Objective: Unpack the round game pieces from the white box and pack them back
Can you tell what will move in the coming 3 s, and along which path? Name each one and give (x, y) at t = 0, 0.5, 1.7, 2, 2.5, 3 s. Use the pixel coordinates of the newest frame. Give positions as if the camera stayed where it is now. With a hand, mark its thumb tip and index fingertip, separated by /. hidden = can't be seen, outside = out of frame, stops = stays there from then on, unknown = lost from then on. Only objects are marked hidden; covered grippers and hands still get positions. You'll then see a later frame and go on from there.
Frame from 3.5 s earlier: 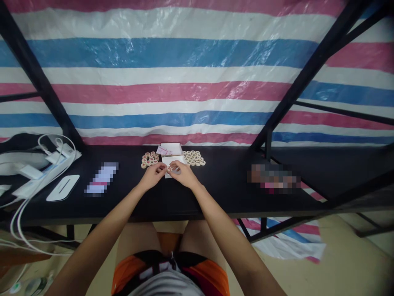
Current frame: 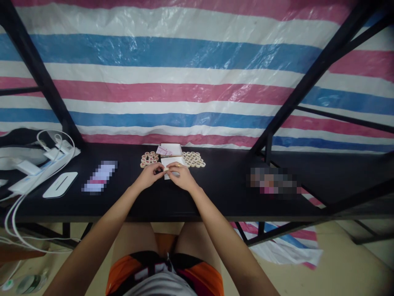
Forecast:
folded paper with red print: (163, 151) (163, 151) (163, 151) (172, 153) (171, 169) (170, 170)
round wooden game piece: (166, 169) (150, 171) stops
left hand: (166, 172)/(165, 170) (149, 175)/(151, 171) (166, 180)/(169, 174) stops
right hand: (168, 172)/(165, 174) (167, 173)/(167, 177) (170, 154)/(169, 155) (176, 155)/(174, 155) (175, 173)/(175, 174) (173, 171)/(175, 174)

